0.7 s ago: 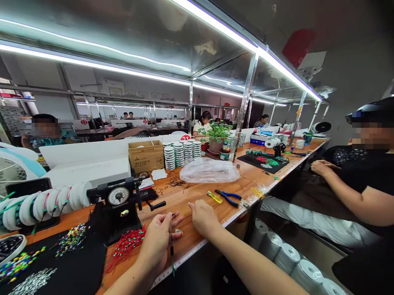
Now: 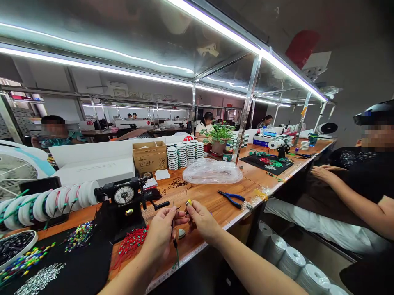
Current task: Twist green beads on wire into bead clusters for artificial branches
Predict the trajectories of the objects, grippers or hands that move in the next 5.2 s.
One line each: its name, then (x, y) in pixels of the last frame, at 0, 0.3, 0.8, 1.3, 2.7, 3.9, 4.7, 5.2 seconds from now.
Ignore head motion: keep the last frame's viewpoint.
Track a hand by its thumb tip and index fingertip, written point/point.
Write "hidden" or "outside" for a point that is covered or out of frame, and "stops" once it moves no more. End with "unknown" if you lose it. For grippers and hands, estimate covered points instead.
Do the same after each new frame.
dark beaded cord with green ends: (175, 240) (177, 238) (178, 238) (178, 237) (178, 239) (148, 263) (118, 253) (106, 292)
left hand: (177, 208)/(177, 210) (184, 205)/(180, 214) (185, 205)/(181, 214) (185, 205)/(180, 214) (182, 206)/(179, 214) (132, 249)/(135, 252) outside outside/(116, 280)
right hand: (188, 205)/(184, 213) (187, 201)/(183, 218) (188, 204)/(185, 216) (188, 204)/(184, 217) (187, 204)/(183, 218) (154, 271)/(162, 275) (151, 233)/(152, 248) (109, 294)/outside

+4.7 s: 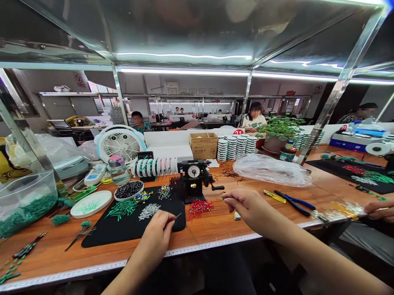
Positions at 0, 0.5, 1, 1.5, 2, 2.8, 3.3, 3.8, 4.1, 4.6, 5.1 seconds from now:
dark beaded cord with green ends: (200, 205) (202, 223) (205, 251) (205, 254) (206, 259) (201, 278) (203, 274) (202, 275) (205, 268) (204, 276) (202, 275)
left hand: (175, 221)/(178, 224) (201, 226)/(205, 220) (203, 256)/(204, 274) (202, 266)/(202, 281) (206, 278)/(206, 269) outside (203, 287)/(194, 292) (204, 283)/(198, 291) (202, 290)/outside (206, 288)/(197, 290) (208, 286)/(201, 289)
right hand: (227, 198)/(227, 210) (205, 225)/(219, 239) (197, 229)/(216, 243) (201, 221)/(218, 238) (195, 233)/(210, 255) (202, 257)/(221, 282) (205, 245)/(221, 275) (200, 250)/(216, 282) (208, 242)/(221, 274) (203, 245)/(217, 278) (198, 250)/(214, 283)

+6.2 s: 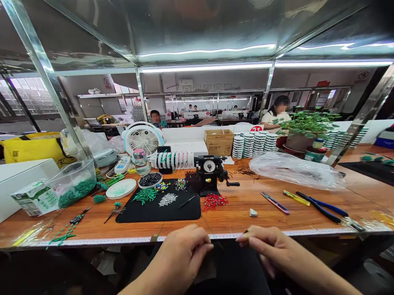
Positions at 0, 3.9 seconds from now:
black winding machine crank: (233, 184) (228, 159)
right hand: (247, 239)/(242, 251) (233, 164)/(230, 166)

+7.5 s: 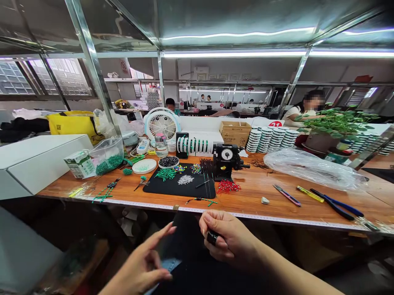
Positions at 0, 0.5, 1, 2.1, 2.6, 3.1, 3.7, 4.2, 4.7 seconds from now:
small black lighter: (212, 238) (248, 231) (231, 260) hidden hidden hidden hidden hidden (206, 163)
black winding machine crank: (245, 166) (245, 166) (245, 166) (245, 166) (243, 170) (244, 150) (248, 151) stops
left hand: (172, 269)/(174, 229) (61, 235)/(73, 232) (152, 236)/(154, 238) unknown
right hand: (205, 214)/(205, 230) (236, 209)/(240, 222) (213, 235)/(217, 258) (254, 170)/(250, 162) (243, 173)/(242, 174) (244, 151)/(240, 151) (210, 163)/(212, 163) (196, 151)/(195, 158) (203, 156)/(203, 162)

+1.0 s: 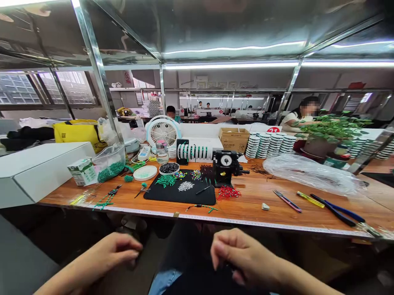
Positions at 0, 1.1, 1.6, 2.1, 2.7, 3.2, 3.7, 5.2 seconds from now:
small black lighter: (231, 267) hidden hidden hidden hidden hidden (206, 169) (207, 176)
black winding machine crank: (245, 171) (245, 171) (243, 176) (243, 156) (246, 157) stops
right hand: (213, 242)/(217, 266) (254, 176)/(250, 168) (243, 179)/(242, 180) (243, 157)/(239, 157) (210, 169)/(212, 169) (196, 158)/(195, 165) (203, 163)/(203, 168) (204, 169)/(205, 174)

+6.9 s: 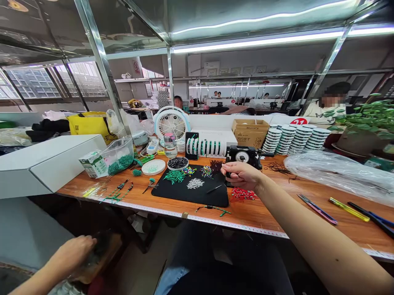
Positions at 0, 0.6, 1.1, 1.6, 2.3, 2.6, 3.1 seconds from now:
small black lighter: (228, 175) (227, 174) (220, 176) (217, 178) hidden hidden hidden
left hand: (97, 248)/(95, 253) (180, 246)/(182, 232) unknown
right hand: (223, 166)/(225, 173) (221, 165)/(223, 171) (215, 168)/(215, 174) (212, 169)/(209, 177) (207, 166)/(203, 172) stops

